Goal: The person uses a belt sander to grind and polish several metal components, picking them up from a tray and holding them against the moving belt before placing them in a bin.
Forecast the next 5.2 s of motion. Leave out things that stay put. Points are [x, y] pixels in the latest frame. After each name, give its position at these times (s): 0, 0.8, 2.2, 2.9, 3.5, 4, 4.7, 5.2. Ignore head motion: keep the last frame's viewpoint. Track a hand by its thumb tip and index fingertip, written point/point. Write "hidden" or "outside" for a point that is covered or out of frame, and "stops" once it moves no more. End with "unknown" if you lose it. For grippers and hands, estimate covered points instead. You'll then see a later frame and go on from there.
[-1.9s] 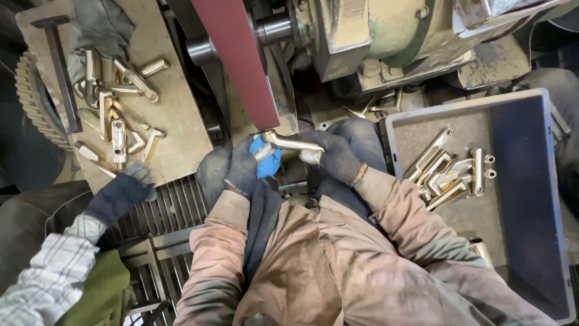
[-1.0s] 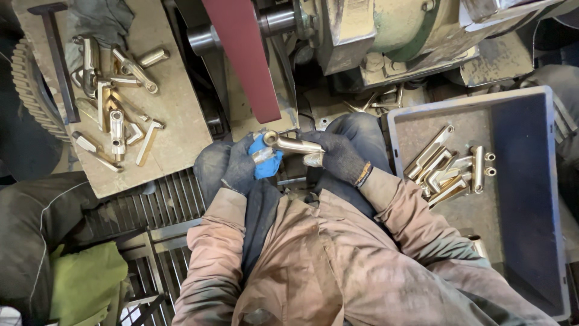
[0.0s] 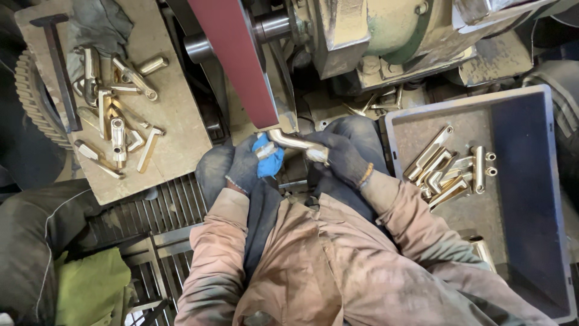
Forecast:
curved brass lever handle: [294, 142] [444, 149] [444, 142] stops
blue cloth: [268, 158] [270, 167] [222, 178] [228, 177] [234, 177] [232, 178] [235, 181] [179, 178]
left hand: [272, 145]/[273, 137] [278, 159]/[278, 151] [223, 172]/[224, 158] [235, 169]/[223, 159] [240, 171]/[223, 161] [238, 173]/[221, 164] [236, 171]/[228, 160] [174, 172]/[171, 163]
right hand: [313, 147]/[301, 141] [454, 166]/[452, 152] [392, 152]/[399, 138] [376, 139]/[385, 135] stops

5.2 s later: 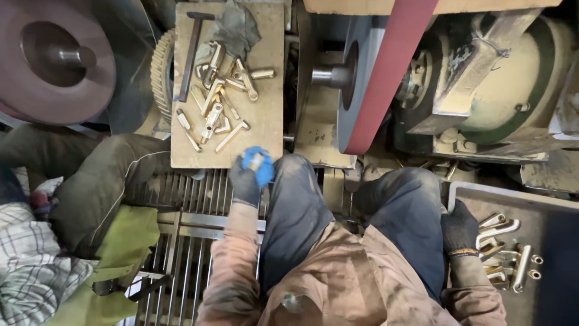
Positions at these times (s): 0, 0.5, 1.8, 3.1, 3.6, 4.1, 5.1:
straight brass lever handle: [230, 137] [230, 137] [262, 139] [353, 219] [375, 195] [367, 191] [355, 167]
blue cloth: [258, 166] [215, 150] [251, 147] [320, 228] [296, 187] [326, 191] [340, 177]
left hand: [256, 159]/[256, 151] [227, 146]/[211, 137] [250, 152]/[248, 145] [326, 199]/[331, 190] [307, 192]/[296, 167] [334, 195]/[332, 175] [346, 169]/[349, 162]
right hand: [441, 205]/[447, 199] [445, 209]/[450, 197] [448, 205]/[454, 196] [369, 214]/[363, 193] [379, 215]/[380, 196] [373, 214]/[370, 203] [351, 185]/[353, 174]

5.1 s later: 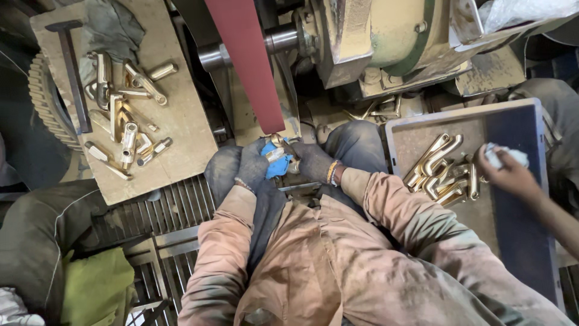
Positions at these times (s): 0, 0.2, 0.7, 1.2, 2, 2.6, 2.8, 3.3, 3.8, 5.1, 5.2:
straight brass lever handle: [284, 147] [286, 149] [289, 153] [294, 150] [291, 139] [295, 135] [294, 133] [289, 136] [289, 137] [277, 141] [276, 140]
left hand: [279, 151]/[280, 142] [280, 150]/[282, 144] [284, 149]/[286, 145] [282, 144]/[287, 145] [281, 144]/[286, 140] [281, 143]/[284, 141] [280, 140]/[284, 139] [275, 144]/[279, 141] [270, 145]/[273, 142] [263, 145]/[270, 145] [261, 147]/[270, 146]
right hand: [286, 167]/[285, 154] [288, 176]/[285, 166] [293, 176]/[292, 169] [295, 163]/[296, 165] [307, 148]/[303, 145] [313, 133]/[310, 134] [313, 129]/[309, 130] [308, 134]/[306, 127] [305, 137]/[301, 124] [294, 130]/[292, 134] [295, 133]/[294, 136]

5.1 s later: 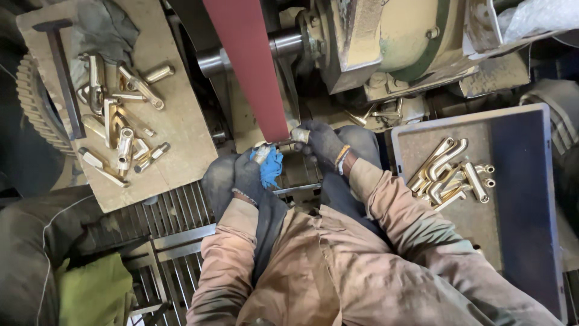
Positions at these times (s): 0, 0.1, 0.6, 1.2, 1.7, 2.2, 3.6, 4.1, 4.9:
straight brass lever handle: [279, 143] [278, 142] [310, 176] [321, 194] [308, 186] [298, 141] [290, 138] [288, 140] [282, 144]
blue cloth: [268, 166] [270, 169] [289, 213] [283, 198] [282, 204] [279, 164] [279, 163] [279, 166] [275, 169]
left hand: [264, 147]/[271, 147] [262, 149]/[271, 148] [284, 199]/[291, 186] [290, 198]/[291, 180] [288, 199]/[286, 181] [281, 152]/[281, 143] [277, 146]/[281, 148] [277, 153]/[278, 147] [269, 153]/[273, 146]
right hand: [296, 132]/[294, 136] [297, 135]/[295, 138] [328, 178]/[319, 157] [320, 179]/[306, 191] [328, 195]/[321, 180] [317, 143]/[316, 130] [310, 126]/[305, 125] [309, 134]/[306, 128] [302, 138]/[299, 132]

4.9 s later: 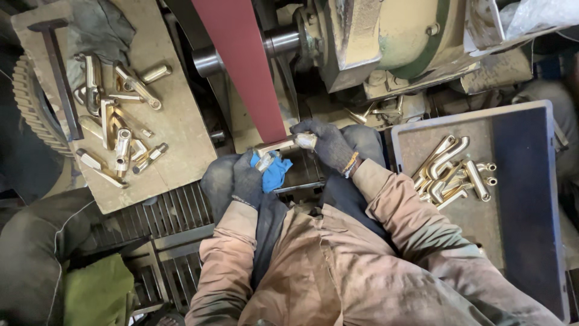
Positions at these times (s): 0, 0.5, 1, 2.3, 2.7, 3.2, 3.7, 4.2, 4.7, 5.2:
straight brass lever handle: [279, 145] [287, 140] [291, 139] [336, 169] [361, 164] [453, 161] stops
blue cloth: [272, 170] [278, 167] [282, 166] [283, 175] [285, 178] [283, 180] [286, 178] [269, 185] [194, 195] [169, 189]
left hand: [266, 154]/[270, 147] [277, 151]/[279, 142] [283, 149]/[286, 146] [286, 165]/[288, 154] [289, 169]/[292, 158] [290, 171]/[291, 162] [291, 169]/[289, 160] [271, 175]/[272, 164] [183, 191]/[182, 177] [164, 185]/[158, 175]
right hand: [299, 138]/[296, 132] [312, 138]/[307, 132] [318, 133]/[311, 133] [348, 204]/[333, 170] [382, 175]/[360, 164] [456, 181]/[446, 171] [449, 188]/[443, 180] [397, 156]/[392, 141] [348, 156]/[346, 142] [346, 156]/[345, 140]

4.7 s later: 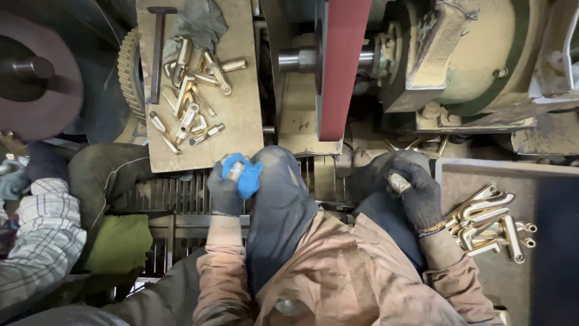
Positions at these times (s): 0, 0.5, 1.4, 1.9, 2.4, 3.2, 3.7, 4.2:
brass lever handle with dark patches: [207, 134] [207, 134] [213, 135] [216, 137] [228, 151] [256, 166] [351, 209] [346, 206]
blue cloth: [242, 175] [216, 166] [213, 146] [219, 150] [231, 172] [242, 193] [316, 218] [291, 198]
left hand: [235, 168]/[237, 156] [213, 162]/[211, 151] [217, 150]/[209, 145] [227, 156]/[213, 149] [233, 164]/[228, 159] [250, 188]/[247, 169] [327, 220]/[337, 203] [298, 188]/[291, 167]
right hand: [393, 177]/[394, 164] [391, 176]/[393, 163] [390, 176]/[392, 162] [390, 176]/[393, 162] [390, 177]/[393, 164] [387, 180]/[391, 166] [352, 219]/[347, 196] [357, 213]/[352, 197]

